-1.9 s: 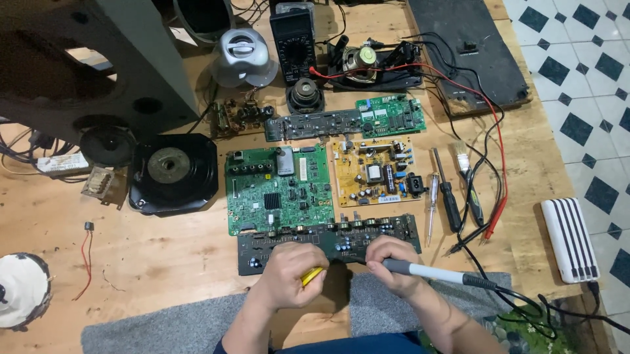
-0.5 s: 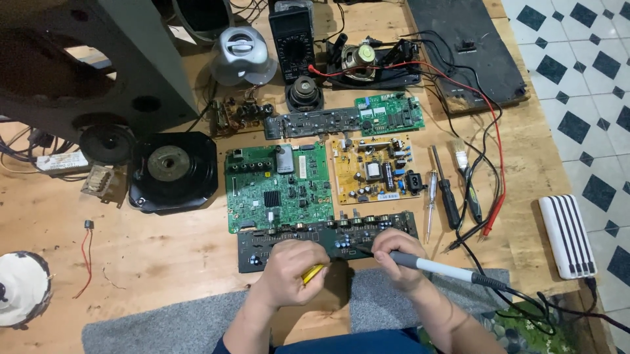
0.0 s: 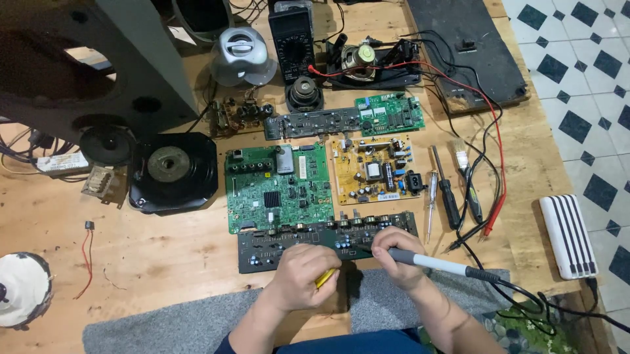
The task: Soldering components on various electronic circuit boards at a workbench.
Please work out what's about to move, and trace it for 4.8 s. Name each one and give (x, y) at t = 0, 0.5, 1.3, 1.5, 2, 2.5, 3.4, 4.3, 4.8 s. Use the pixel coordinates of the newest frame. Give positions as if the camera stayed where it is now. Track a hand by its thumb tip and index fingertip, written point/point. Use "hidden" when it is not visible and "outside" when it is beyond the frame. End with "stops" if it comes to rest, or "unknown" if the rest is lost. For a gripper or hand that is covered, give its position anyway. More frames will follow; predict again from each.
grey and white soldering iron: (427, 262) (426, 265) (440, 257) (437, 256) (436, 257) (432, 262) (427, 263) (422, 264) (418, 265)
yellow-handled tool: (325, 276) (316, 275) (332, 272) (333, 272) (332, 271) (331, 268) (328, 269) (318, 261) (319, 260)
left hand: (339, 271)/(339, 268) (328, 271)/(331, 269) (345, 267)/(345, 262) (346, 266)/(346, 261) (346, 264)/(345, 261) (342, 260)/(342, 257) (340, 260)/(338, 257) (328, 253)/(331, 249) (329, 252)/(331, 248)
right hand: (373, 249)/(377, 255) (374, 256)/(375, 261) (388, 241)/(389, 248) (386, 242)/(387, 250) (384, 244)/(385, 250) (380, 243)/(381, 248) (373, 245)/(375, 248) (369, 245)/(371, 244) (366, 246)/(369, 243)

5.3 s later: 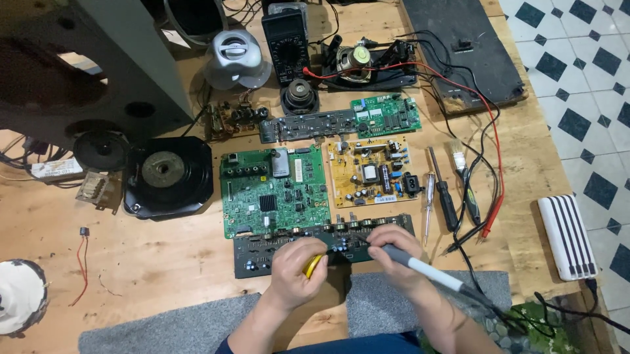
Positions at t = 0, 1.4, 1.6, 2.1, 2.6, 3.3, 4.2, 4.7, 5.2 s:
grey and white soldering iron: (422, 267) (431, 260) (431, 258) (428, 259) (436, 256) (441, 254) (436, 254) stops
yellow-handled tool: (313, 265) (321, 260) (322, 260) (324, 260) (324, 261) (329, 251) stops
left hand: (325, 256)/(327, 252) (332, 251)/(336, 248) (332, 255)/(336, 252) (334, 253)/(337, 250) (334, 254)/(337, 252) (344, 247)/(347, 244) (341, 247)/(343, 244) stops
right hand: (370, 247)/(372, 247) (379, 238)/(380, 242) (381, 240)/(380, 245) (378, 241)/(378, 245) (385, 236)/(385, 242) (388, 229)/(391, 242) (384, 229)/(387, 244) (386, 234)/(386, 240) (386, 235)/(386, 240)

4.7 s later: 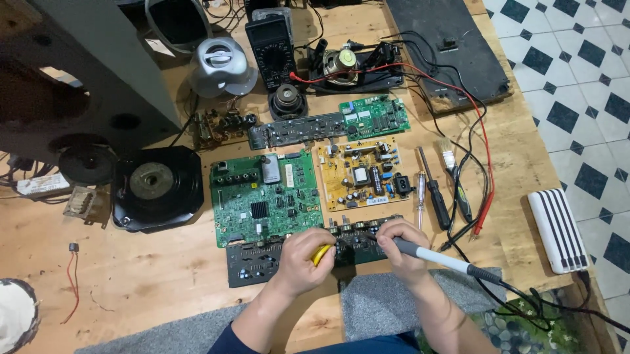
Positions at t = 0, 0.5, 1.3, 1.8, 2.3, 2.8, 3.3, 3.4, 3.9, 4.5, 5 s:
yellow-handled tool: (321, 254) (322, 255) (327, 256) (329, 259) (331, 258) (333, 259) (331, 256) (332, 256) (329, 257) (333, 262) (334, 262)
left hand: (332, 247)/(335, 244) (333, 248)/(336, 245) (338, 250)/(341, 248) (340, 253)/(343, 251) (342, 251)/(344, 249) (344, 253)/(346, 250) (343, 248)/(344, 246) (344, 248)/(345, 246) (341, 249)/(343, 247) (344, 256)/(347, 254) (347, 257)/(348, 254)
right hand: (379, 236)/(380, 242) (379, 237)/(380, 242) (382, 236)/(382, 243) (385, 234)/(385, 242) (384, 234)/(385, 243) (382, 234)/(384, 243) (380, 237)/(382, 245) (377, 239)/(379, 247) (382, 237)/(385, 245) (394, 243)/(388, 250) (393, 241)/(389, 250)

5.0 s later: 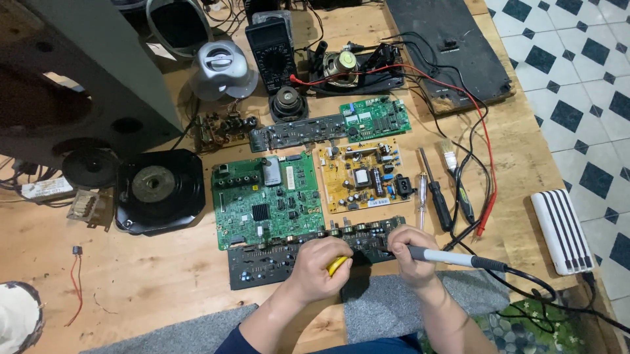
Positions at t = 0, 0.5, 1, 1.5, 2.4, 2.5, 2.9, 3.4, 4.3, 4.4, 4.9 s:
grey and white soldering iron: (436, 256) (438, 257) (435, 257) (436, 256) (440, 255) (440, 256) (441, 254) (438, 254) (465, 246) (462, 246) (454, 252)
yellow-handled tool: (337, 265) (335, 263) (338, 263) (340, 265) (338, 264) (339, 264) (339, 265) (342, 267) (346, 229) (344, 230) (365, 263)
left hand: (350, 259)/(350, 256) (348, 257)/(350, 256) (349, 256)/(351, 255) (353, 259)/(354, 258) (350, 258)/(353, 255) (351, 259)/(354, 256) (352, 259)/(354, 257) (355, 262)/(356, 259) (360, 228)/(363, 224) (359, 229)/(361, 225) (377, 259)/(377, 254)
right hand: (395, 243)/(392, 252) (398, 243)/(392, 252) (394, 241)/(391, 249) (396, 241)/(392, 252) (399, 240)/(395, 249) (398, 241)/(393, 249) (401, 240)/(395, 250) (397, 241)/(394, 250) (421, 223)/(411, 241) (418, 223)/(409, 241) (413, 233)/(404, 242)

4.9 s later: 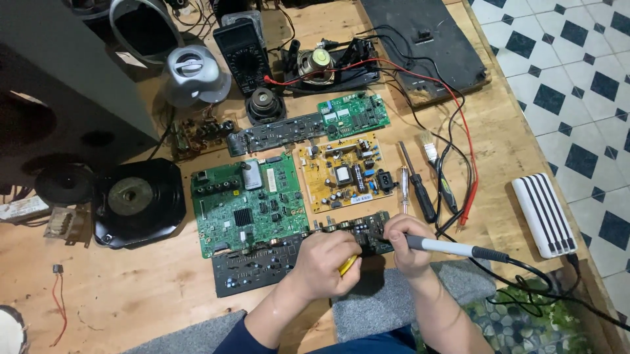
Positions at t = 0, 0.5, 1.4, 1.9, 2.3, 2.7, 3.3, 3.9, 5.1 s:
grey and white soldering iron: (435, 246) (426, 246) (435, 249) (423, 248) (420, 253) (418, 252) (427, 244) (422, 243) (420, 245)
right hand: (394, 230)/(387, 239) (385, 231)/(381, 239) (392, 229)/(387, 238) (380, 229)/(381, 240) (377, 228)/(379, 237) (377, 227)/(378, 236) (387, 230)/(385, 242) (382, 231)/(382, 242) (379, 233)/(380, 243)

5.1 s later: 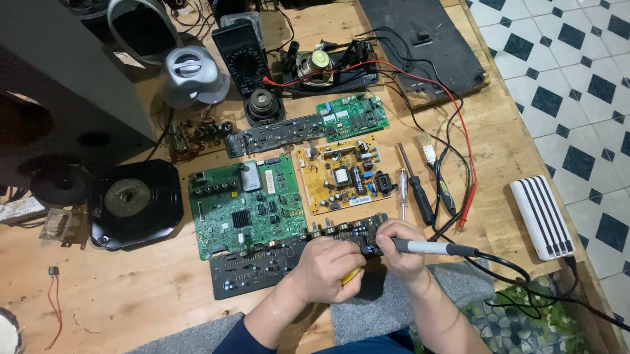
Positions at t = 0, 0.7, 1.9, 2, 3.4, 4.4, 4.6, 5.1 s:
grey and white soldering iron: (419, 247) (421, 246) (432, 247) (435, 250) (432, 249) (453, 254) (444, 257) (439, 257)
yellow-handled tool: (350, 275) (348, 271) (345, 261) (342, 261) (346, 266) (341, 260) stops
left hand: (362, 267)/(362, 264) (361, 264)/(362, 262) (357, 256)/(360, 254) (355, 257)/(358, 255) (358, 261)/(361, 258) (355, 254)/(355, 250) stops
right hand: (379, 235)/(379, 245) (380, 236)/(380, 246) (390, 234)/(389, 247) (391, 236)/(390, 247) (392, 234)/(389, 245) (410, 230)/(403, 240) (400, 231)/(395, 236) (393, 232)/(391, 239)

